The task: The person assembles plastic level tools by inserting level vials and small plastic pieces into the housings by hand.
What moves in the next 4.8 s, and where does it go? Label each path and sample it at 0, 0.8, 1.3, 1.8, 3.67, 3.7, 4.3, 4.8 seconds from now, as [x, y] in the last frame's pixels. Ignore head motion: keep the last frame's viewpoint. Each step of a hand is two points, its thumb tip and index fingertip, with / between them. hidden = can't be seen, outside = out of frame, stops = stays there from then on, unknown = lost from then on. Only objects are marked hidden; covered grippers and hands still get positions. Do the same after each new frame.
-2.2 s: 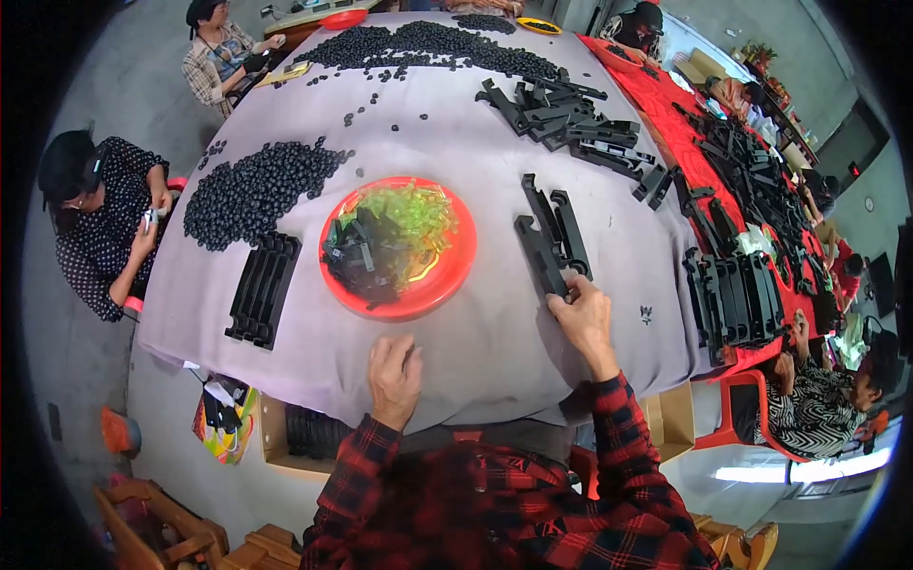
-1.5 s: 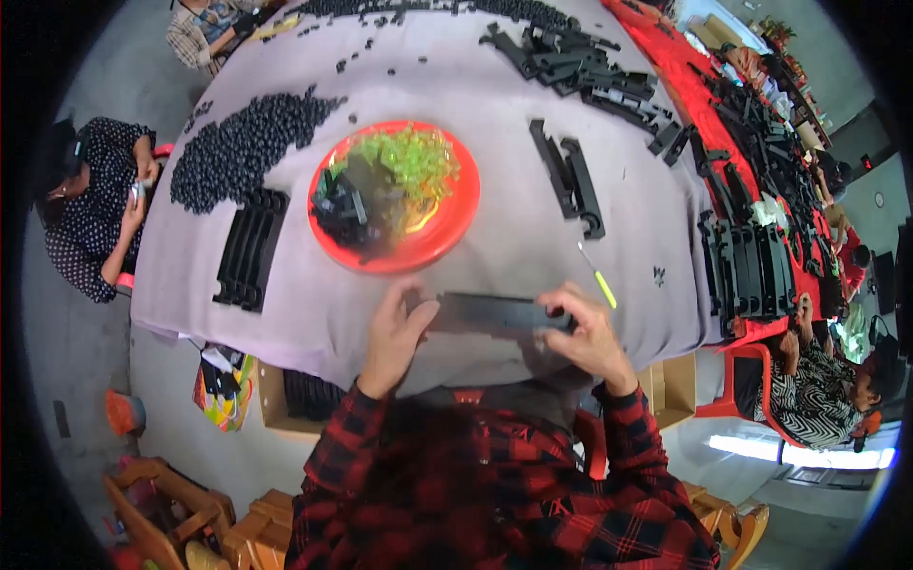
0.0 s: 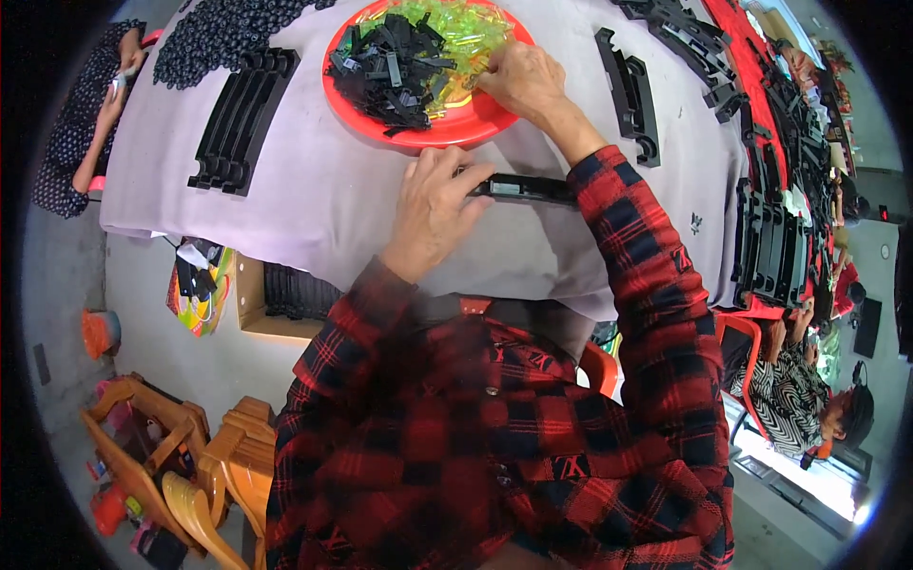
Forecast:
black plastic level housing: [515, 187] [528, 211] [531, 211] [541, 217] [554, 210] [553, 211] [542, 207] [523, 212]
green level vial: hidden [563, 203] [550, 211] [589, 214] [633, 230] [634, 232] [613, 234] [527, 209]
left hand: [484, 203]/[486, 172] [487, 226]/[490, 191] [522, 229]/[528, 192] [518, 229]/[524, 201] [550, 198]/[582, 195] [549, 197]/[577, 197] [514, 228]/[521, 197] [496, 234]/[514, 196]
right hand: [482, 74]/[494, 70] [578, 209]/[576, 201] [572, 223]/[573, 211] [605, 223]/[606, 215] [648, 236]/[645, 225] [649, 241]/[646, 229] [631, 243]/[633, 230] [551, 213]/[551, 200]

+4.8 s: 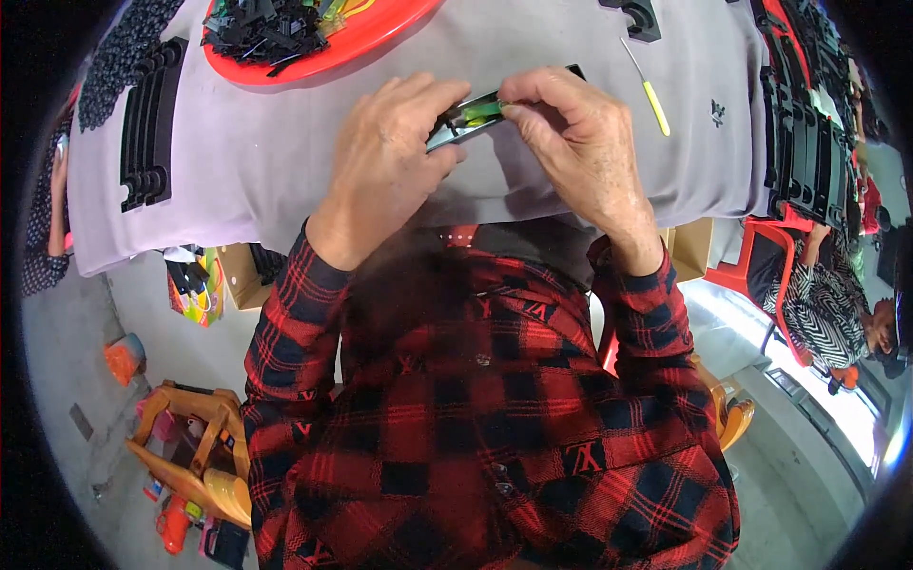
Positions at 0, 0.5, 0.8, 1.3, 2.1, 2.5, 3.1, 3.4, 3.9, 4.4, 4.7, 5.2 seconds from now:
green level vial: [482, 110] [470, 114] [469, 114] [468, 111] [470, 111] [468, 114] [466, 116] [465, 117] [464, 119] [462, 121] hidden hidden
left hand: [452, 148]/[464, 97] [452, 156]/[459, 90] [455, 153]/[460, 89] [454, 148]/[459, 87] [454, 145]/[460, 82] [456, 146]/[464, 84] [450, 145]/[460, 81] [458, 144]/[472, 77] [446, 153]/[463, 82] [457, 150]/[456, 104] [462, 155]/[460, 107] [455, 156]/[451, 111]
right hand: [516, 109]/[513, 93] [502, 110]/[505, 96] [499, 106]/[504, 102] [488, 118]/[493, 95] [518, 129]/[520, 88] [492, 148]/[476, 115] [482, 151]/[472, 129] [509, 161]/[467, 131] [501, 106]/[495, 78] [470, 109]/[472, 104] [471, 115]/[473, 114] [474, 122]/[476, 117]

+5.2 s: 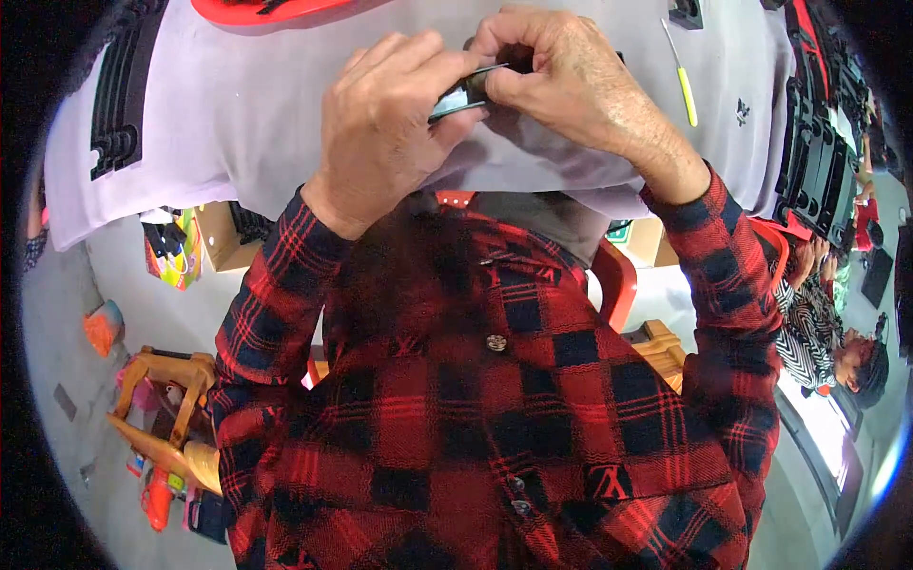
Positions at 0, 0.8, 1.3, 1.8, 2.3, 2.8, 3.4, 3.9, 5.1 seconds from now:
black plastic level housing: [488, 84] [506, 83] [500, 81] [500, 76] [500, 78] [500, 78] [500, 78] [497, 76] [489, 84]
green level vial: hidden [507, 79] [499, 77] [499, 72] [500, 74] [500, 74] [500, 74] [497, 73] [488, 74]
yellow-handled screwdriver: [682, 71] [682, 86] [499, 182] [475, 215] [496, 215] [537, 256] [598, 112] [544, 49] hidden
left hand: [470, 116]/[473, 65] [468, 114]/[471, 70] [478, 108]/[473, 72] [475, 100]/[478, 47] [489, 214]/[503, 188] [511, 257]/[508, 239] [481, 162]/[467, 117] [481, 101]/[472, 50] [524, 106]/[462, 72]
right hand: [497, 80]/[499, 76] [672, 62]/[674, 62] [622, 28]/[624, 32] [682, 99]/[666, 108] [513, 216]/[510, 213] [571, 254]/[549, 256] [677, 42]/[604, 32] outside/[583, 11] [692, 19]/[580, 59]

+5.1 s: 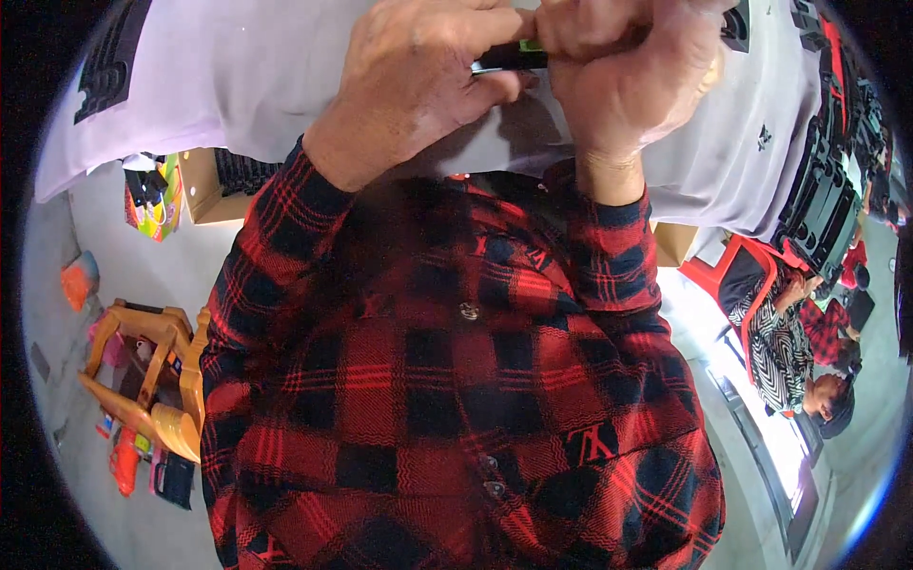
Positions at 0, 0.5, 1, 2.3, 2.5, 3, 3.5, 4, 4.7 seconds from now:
black plastic level housing: [531, 56] [541, 54] [552, 48] [539, 49] [540, 38] [549, 60] stops
green level vial: [531, 46] [541, 45] [551, 44] [540, 44] [542, 32] [551, 54] stops
yellow-handled screwdriver: hidden hidden [721, 78] [631, 39] [755, 81] [728, 62] [707, 50] stops
left hand: [568, 87]/[499, 38] [517, 78]/[500, 44] [525, 73]/[517, 36] [513, 67]/[516, 28] [495, 62]/[507, 7] [491, 95]/[496, 33] [498, 88]/[502, 36] [498, 88]/[506, 37] [461, 3]/outside
right hand: [761, 47]/[645, 53] outside/[584, 36] [847, 101]/[775, 104] [766, 23]/[701, 39] unknown

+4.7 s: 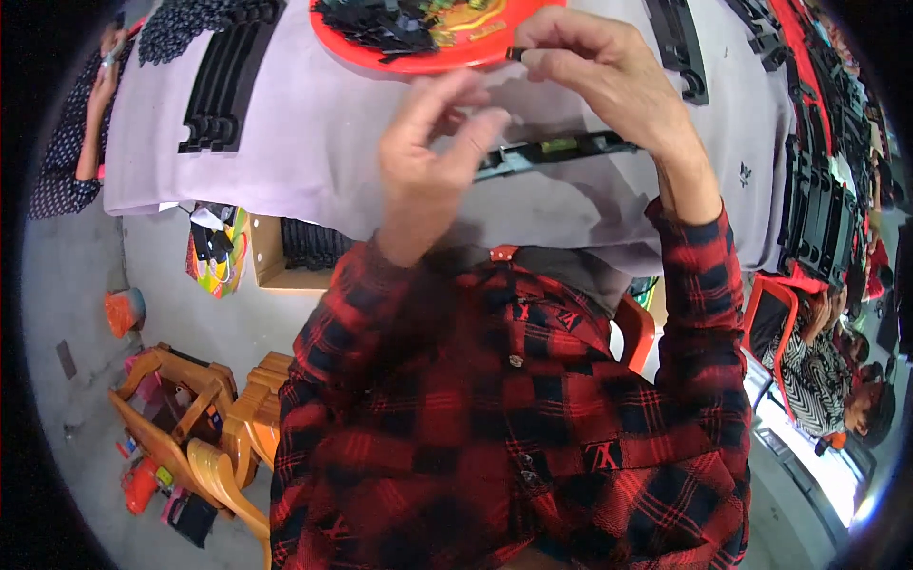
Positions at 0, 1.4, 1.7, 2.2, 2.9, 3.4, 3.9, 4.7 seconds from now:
small black plastic cover strip: [519, 54] [577, 163] [576, 140] [554, 143] stops
left hand: [500, 119]/[479, 77] [540, 176]/[541, 151] [539, 161]/[550, 113] [542, 169]/[550, 121] [531, 177]/[545, 139] [526, 176]/[548, 153] [518, 177]/[547, 152] [521, 184]/[550, 154]
right hand: [539, 62]/[533, 50] [609, 164]/[603, 166] [609, 135]/[605, 145] [583, 134]/[583, 147] [586, 133]/[594, 149] [586, 140]/[589, 148] [564, 154]/[581, 132] [563, 179]/[562, 146]

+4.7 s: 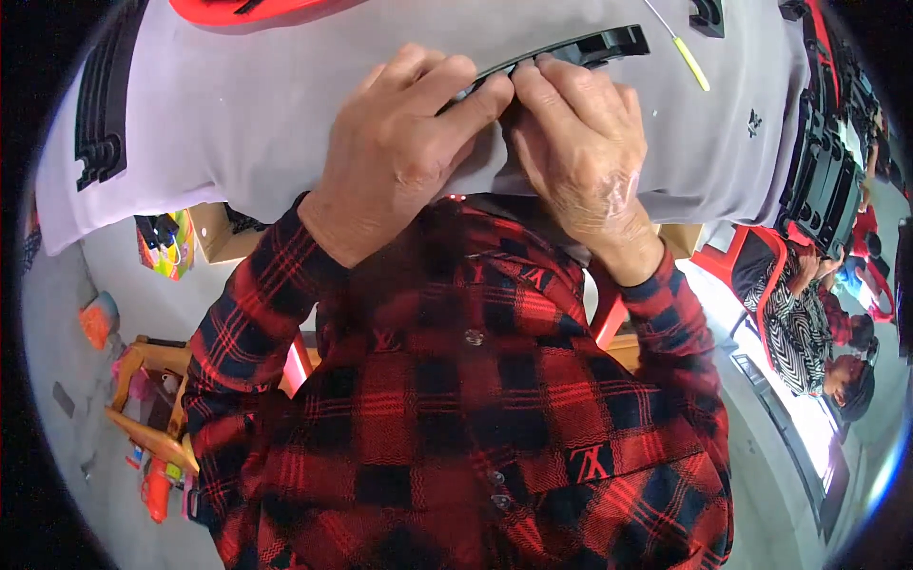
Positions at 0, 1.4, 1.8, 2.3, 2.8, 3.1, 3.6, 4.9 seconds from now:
black plastic level housing: [514, 71] [511, 73] [511, 74] [512, 75] [510, 76] [513, 76] [519, 67] [542, 80]
small black plastic cover strip: [511, 67] [507, 68] [505, 69] [506, 72] [505, 70] [515, 70] [530, 55] [552, 63]
left hand: [462, 127]/[500, 87] [460, 122]/[492, 90] [459, 124]/[484, 92] [455, 124]/[483, 91] [481, 108]/[498, 72] [510, 57]/[506, 33] [523, 54]/[521, 46] [546, 68]/[540, 59]
right hand: [521, 116]/[518, 75] [525, 108]/[519, 81] [524, 106]/[520, 85] [524, 107]/[523, 85] [522, 105]/[516, 76] [536, 104]/[526, 69] [586, 62]/[590, 38] [567, 67]/[572, 66]

